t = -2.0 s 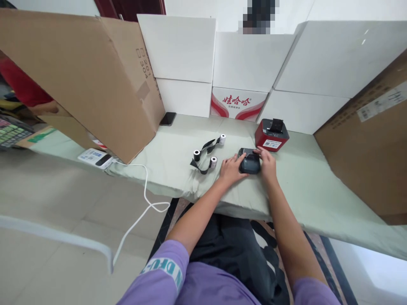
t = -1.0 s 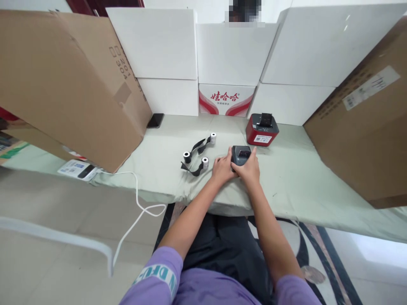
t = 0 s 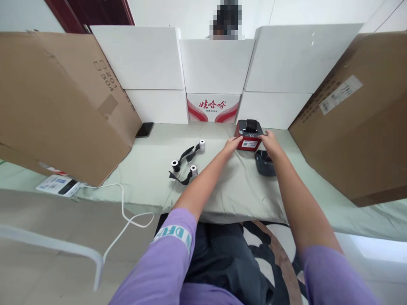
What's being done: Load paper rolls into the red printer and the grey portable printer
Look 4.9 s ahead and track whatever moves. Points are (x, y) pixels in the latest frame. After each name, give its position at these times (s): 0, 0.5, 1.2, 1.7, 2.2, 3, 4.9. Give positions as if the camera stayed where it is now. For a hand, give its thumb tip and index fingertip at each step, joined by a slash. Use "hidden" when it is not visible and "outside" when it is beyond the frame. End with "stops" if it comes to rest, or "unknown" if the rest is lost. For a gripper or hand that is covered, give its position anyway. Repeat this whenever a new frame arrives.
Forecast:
red printer: (249, 136) (238, 139) (228, 157) (228, 159) (229, 156) stops
white paper roll with black tail: (202, 146) (202, 146) (202, 146) (202, 146) (202, 146) (202, 146) (203, 128)
black paper roll with white end: hidden hidden hidden hidden (228, 145) (184, 126) (170, 150)
left hand: (242, 138)/(241, 137) (229, 142)/(230, 140) (217, 154)/(219, 156) (218, 156)/(220, 157) (219, 148)/(222, 146) (191, 129)/(187, 129) (198, 130)/(203, 133)
right hand: (258, 137)/(261, 131) (237, 145)/(245, 138) (242, 161)/(240, 160) stops

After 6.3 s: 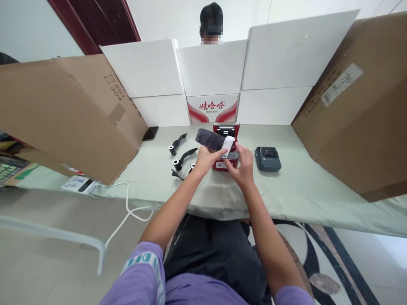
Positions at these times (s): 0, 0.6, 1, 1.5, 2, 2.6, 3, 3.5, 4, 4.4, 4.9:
white paper roll with black tail: (228, 145) (219, 148) (218, 152) (216, 154) (228, 142) (223, 148) (224, 152) hidden hidden hidden hidden
left hand: (227, 149)/(223, 144) (223, 153)/(218, 143) (221, 162)/(215, 144) (213, 153)/(211, 156) (222, 175)/(228, 173) (219, 167)/(219, 156) (221, 170)/(224, 163) (221, 172)/(225, 164) (218, 169)/(218, 163) (220, 168)/(214, 151) (225, 167)/(215, 148)
right hand: (228, 159)/(234, 145) (220, 157)/(219, 143) (222, 158)/(215, 150) (223, 148)/(216, 157) (230, 145)/(227, 139) (228, 148)/(225, 147) (234, 130)/(232, 126) (235, 139)/(233, 135) (233, 148)/(232, 140) stops

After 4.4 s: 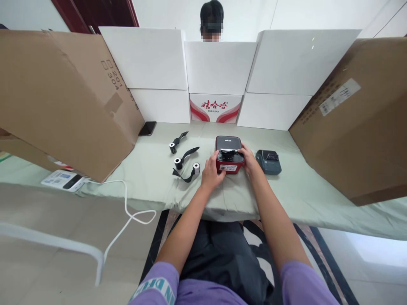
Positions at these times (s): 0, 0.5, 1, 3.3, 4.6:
grey portable printer: (269, 162) (269, 162) (269, 162) (229, 159) (230, 159)
red printer: (229, 155) (229, 155) (229, 155) (256, 137) (256, 137)

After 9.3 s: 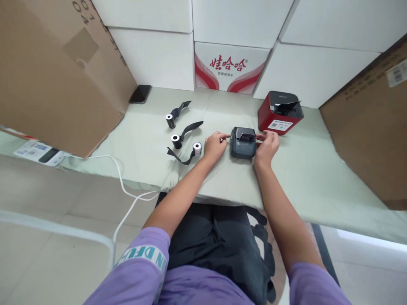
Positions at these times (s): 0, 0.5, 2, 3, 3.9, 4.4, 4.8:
grey portable printer: (244, 143) (240, 145) (217, 142) (201, 140) stops
white paper roll with black tail: (197, 150) (197, 150) (197, 150) (197, 150) (233, 138) (252, 129) (248, 127)
thin black paper roll: hidden (245, 138) (248, 133) (287, 145) stops
right hand: (271, 131)/(263, 133) (270, 127)/(261, 128) (245, 138)/(244, 134) (285, 149)/(287, 142) (229, 141)/(230, 132) (249, 131)/(250, 125) (248, 129)/(245, 123)

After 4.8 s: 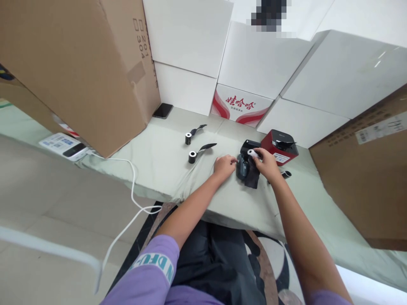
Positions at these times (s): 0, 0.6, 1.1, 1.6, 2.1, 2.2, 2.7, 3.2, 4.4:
white paper roll with black tail: (254, 155) (249, 159) (249, 162) hidden hidden hidden hidden hidden hidden
thin black paper roll: (287, 175) (287, 175) (287, 175) (287, 175) (287, 175) (287, 175) (287, 175) (285, 169) (219, 152)
right hand: (254, 157)/(251, 151) (251, 159)/(245, 156) (255, 148)/(255, 138) (251, 161)/(249, 165) (246, 165)/(247, 163) (242, 168)/(256, 158) (250, 169)/(271, 159) (277, 169)/(287, 163) (227, 144)/(225, 142)

